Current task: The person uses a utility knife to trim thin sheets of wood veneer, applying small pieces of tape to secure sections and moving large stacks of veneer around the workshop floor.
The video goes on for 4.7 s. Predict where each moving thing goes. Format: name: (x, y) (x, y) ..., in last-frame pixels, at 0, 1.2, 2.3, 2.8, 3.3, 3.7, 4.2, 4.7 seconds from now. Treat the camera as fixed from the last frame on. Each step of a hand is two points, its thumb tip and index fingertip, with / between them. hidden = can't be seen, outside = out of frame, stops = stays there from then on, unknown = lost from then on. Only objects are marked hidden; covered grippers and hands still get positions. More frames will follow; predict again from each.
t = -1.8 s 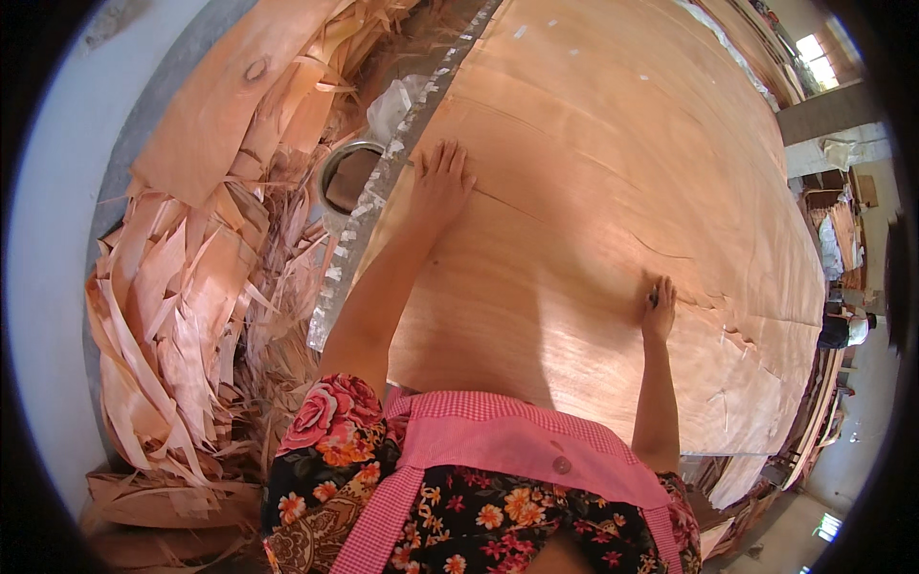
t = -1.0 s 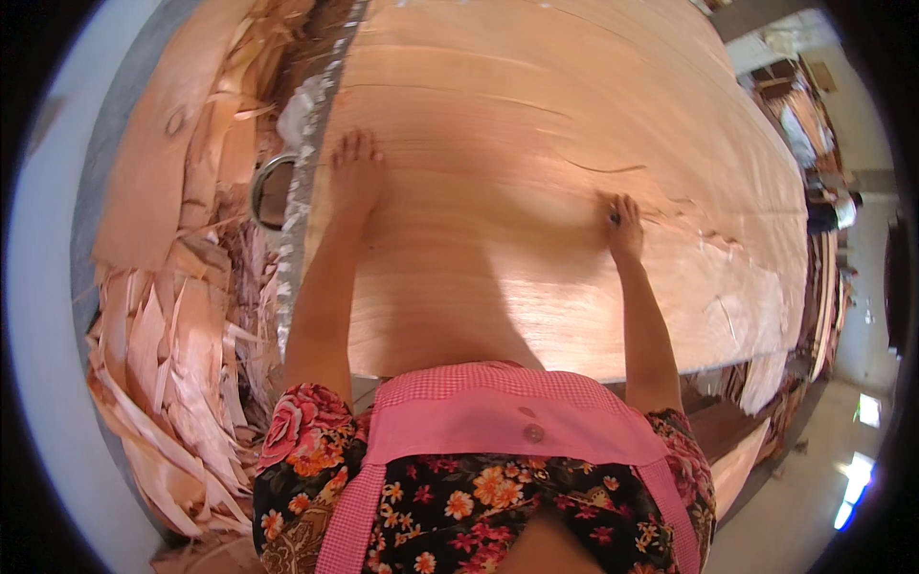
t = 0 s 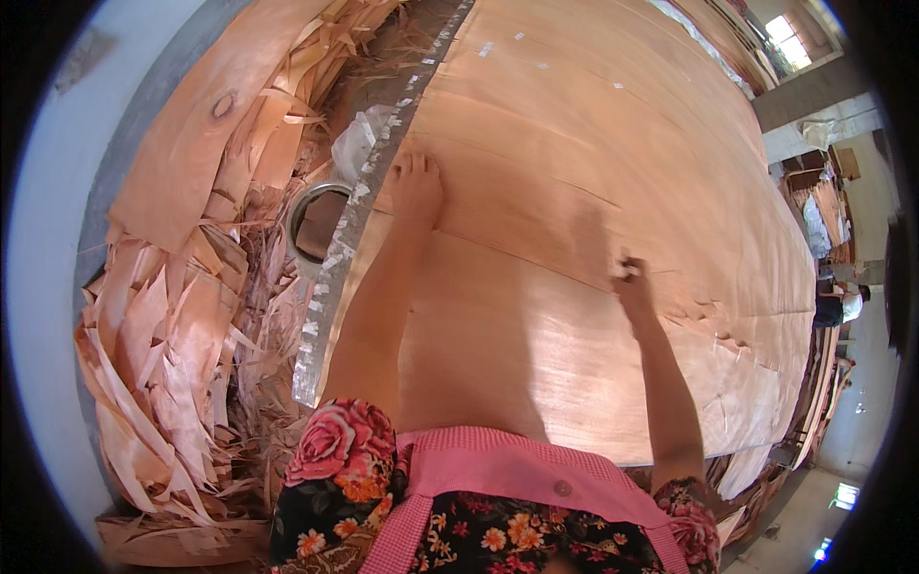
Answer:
black utility knife: (627, 268) (491, 175) (630, 276) (666, 307) (694, 322) (671, 315) (691, 325) (755, 269)
long narrow veneer offcut: hidden hidden hidden hidden (626, 280) (626, 280) (635, 278) (674, 240)
left hand: (435, 173)/(425, 153) (447, 184)/(438, 155) (532, 232)/(528, 194) (517, 219)/(522, 187) unknown
right hand: (615, 276)/(620, 260) (495, 180)/(488, 169) (636, 289)/(630, 272) (673, 324)/(672, 304) (695, 334)/(709, 306) (679, 331)/(676, 311) (688, 336)/(698, 315) (742, 274)/(743, 274)

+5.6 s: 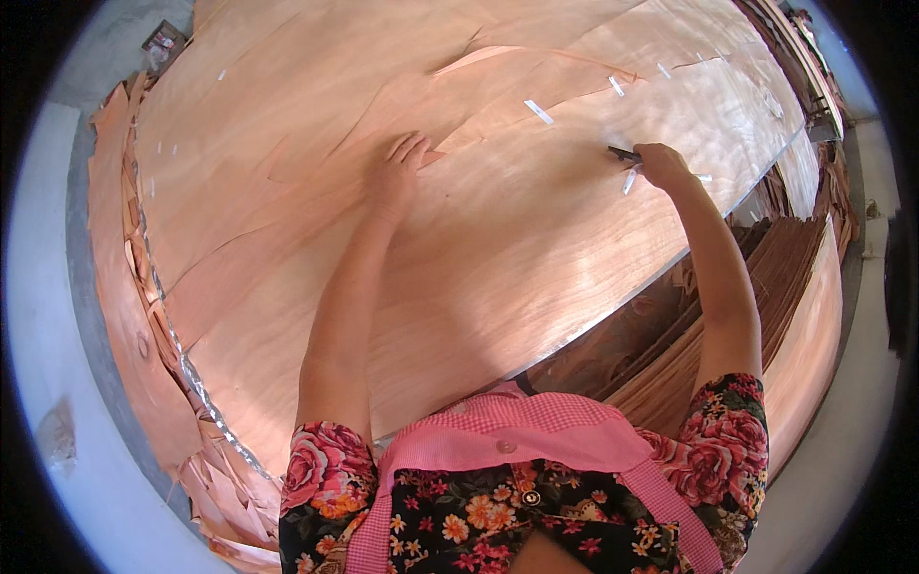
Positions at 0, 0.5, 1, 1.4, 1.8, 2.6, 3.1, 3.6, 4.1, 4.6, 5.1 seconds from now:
black utility knife: (625, 154) (635, 177) (539, 206) (487, 161) (473, 157) (533, 205) (358, 357) (343, 367) (329, 365) (339, 358) (314, 487)
large taped veneer sheet: (445, 100) (445, 100) (445, 100) (445, 100) (445, 100) (445, 100) (348, 139) (290, 179) (255, 247) (252, 245) (237, 213)
white tape strip: (630, 178) (620, 174) (466, 227) (445, 186) (455, 195) (273, 344) (186, 416) (189, 422) (225, 459) (178, 480) (177, 552)
long narrow veneer offcut: (376, 122) (376, 122) (376, 122) (376, 122) (376, 122) (319, 174) (272, 174) (254, 181) (206, 165) stops
left hand: (416, 162)/(426, 139) (421, 163)/(420, 156) (422, 168)/(423, 156) (425, 178)/(428, 159) (431, 169)/(436, 146) (317, 203)/(315, 183) (239, 217)/(232, 189) (201, 230)/(195, 218) (200, 337)/(186, 336) (216, 317)/(202, 293) (204, 297)/(195, 279)
right hand: (636, 167)/(640, 158) (643, 191)/(650, 186) (517, 212)/(519, 214) (460, 157)/(461, 164) (446, 153)/(445, 158) (509, 221)/(504, 210) (342, 370)/(351, 367) (336, 378)/(337, 366) (334, 370)/(331, 354) (345, 375)/(347, 354) (305, 489)/(311, 489)

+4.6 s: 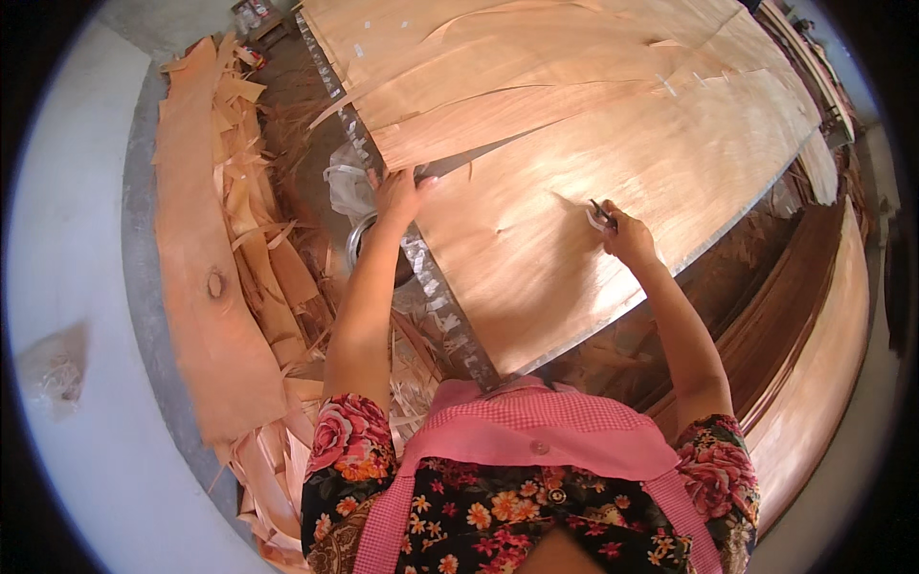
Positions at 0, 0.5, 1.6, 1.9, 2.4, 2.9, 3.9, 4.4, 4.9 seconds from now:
black utility knife: (603, 214) (606, 343) (548, 243) (545, 198) (567, 112) (563, 111) (590, 154) (609, 168) (424, 136)
large taped veneer sheet: (589, 79) (570, 57) (506, 22) (554, 43) stops
white tape strip: (596, 220) (586, 394) (526, 221) (522, 185) (550, 91) (546, 103) (570, 132) (592, 157) (399, 136)
left hand: (436, 181)/(413, 158) (410, 166)/(384, 157) (432, 106)/(437, 94) (523, 123)/(542, 109) (512, 119)/(526, 112) (516, 103)/(537, 91) (552, 132)/(563, 113) (504, 153)/(523, 137) (395, 151)/(392, 123)
right hand: (611, 228)/(609, 211) (584, 358)/(588, 358) (521, 237)/(523, 243) (524, 186)/(525, 194) (551, 98)/(549, 106) (544, 106)/(545, 115) (572, 142)/(570, 152) (590, 157)/(589, 167) (403, 147)/(406, 159)

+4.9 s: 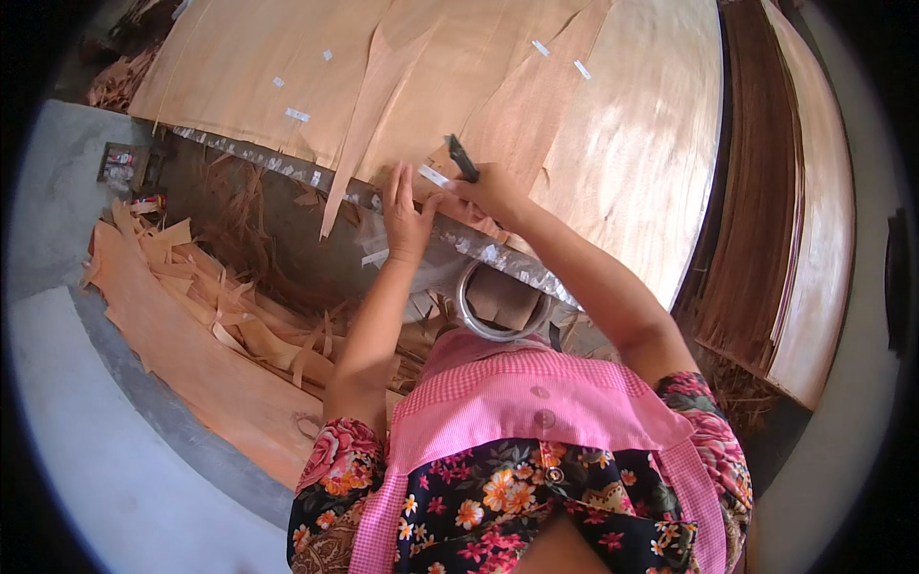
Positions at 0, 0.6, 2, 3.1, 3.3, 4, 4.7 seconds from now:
black utility knife: (464, 162) (540, 207) (484, 104) (626, 15) (629, 15) outside (637, 14)
white tape strip: (437, 178) (505, 209) (474, 100) (621, 0) (622, 1) outside outside
left hand: (436, 194)/(413, 168) (465, 217)/(458, 183) (471, 139)/(476, 113) (603, 33)/(598, 7) (604, 32)/(598, 5) (608, 23)/outside (616, 20)/outside
right hand: (453, 187)/(461, 196) (517, 217)/(526, 229) (475, 120)/(481, 130) outside/(611, 1) outside/(614, 1) outside/(598, 1) (620, 7)/(626, 12)

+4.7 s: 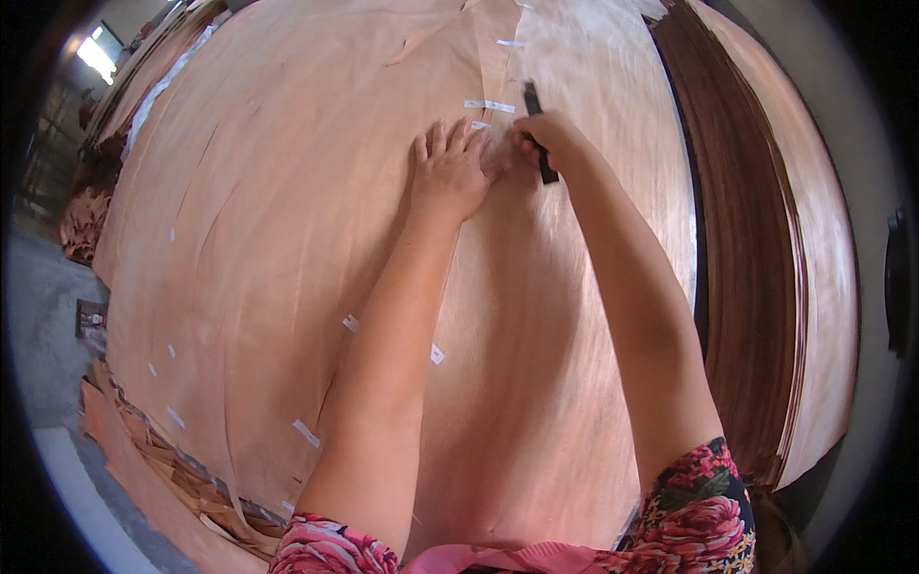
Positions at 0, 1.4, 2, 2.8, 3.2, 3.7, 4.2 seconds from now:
black utility knife: (538, 132) outside (383, 558) (111, 360) (98, 325) (119, 330) (110, 322)
long narrow veneer offcut: (213, 330) (220, 533) hidden hidden hidden hidden hidden
long bamboo pole: hidden (139, 181) (139, 181) (139, 181) (139, 181) (113, 230) (107, 222)
left hand: (504, 164)/(483, 127) (196, 516)/(198, 511) (296, 543)/(298, 537) (184, 466)/(189, 459) (128, 399)/(128, 391) (120, 317)/(115, 314) (114, 335)/(116, 335)
right hand: (511, 128)/(519, 137) (615, 565)/(614, 554) (363, 562)/(360, 547) (108, 366)/(113, 354) (96, 332)/(101, 326) (117, 336)/(122, 334) (107, 323)/(113, 318)

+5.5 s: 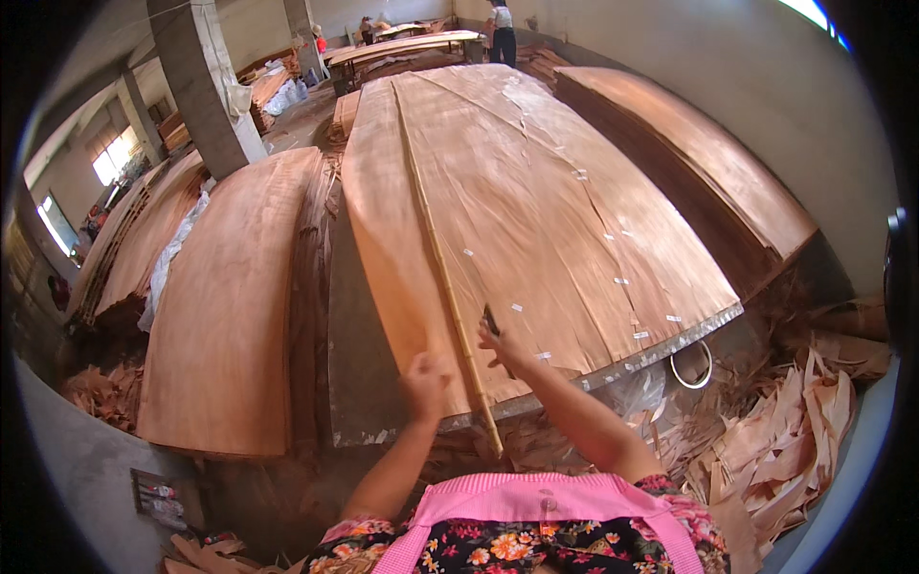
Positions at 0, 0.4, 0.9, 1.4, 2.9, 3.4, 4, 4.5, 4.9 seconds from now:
black utility knife: (495, 336) (591, 310) (595, 343) (691, 261) (802, 233) (788, 242) (777, 262) (788, 273) hidden
large taped veneer sheet: (510, 208) (521, 219) (526, 216) (577, 203) (685, 187) (675, 206) (677, 212) (689, 223) (701, 227)
long bamboo pole: (438, 258) (481, 414) (522, 394) (672, 311) (803, 254) hidden hidden hidden (805, 257)
left hand: (433, 362)/(431, 356) (509, 417)/(490, 412) (556, 396)/(525, 381) (672, 361)/(669, 335) (761, 236)/(761, 231) (739, 270)/(738, 262) (743, 274)/(742, 266) (757, 284)/(755, 278) (766, 290)/(763, 284)
right hand: (476, 331)/(474, 334) (573, 303)/(573, 311) (604, 350)/(595, 346) (683, 267)/(688, 277) (797, 232)/(798, 235) (785, 246)/(784, 244) (773, 264)/(774, 264) (786, 273)/(787, 269) (810, 267)/(809, 264)

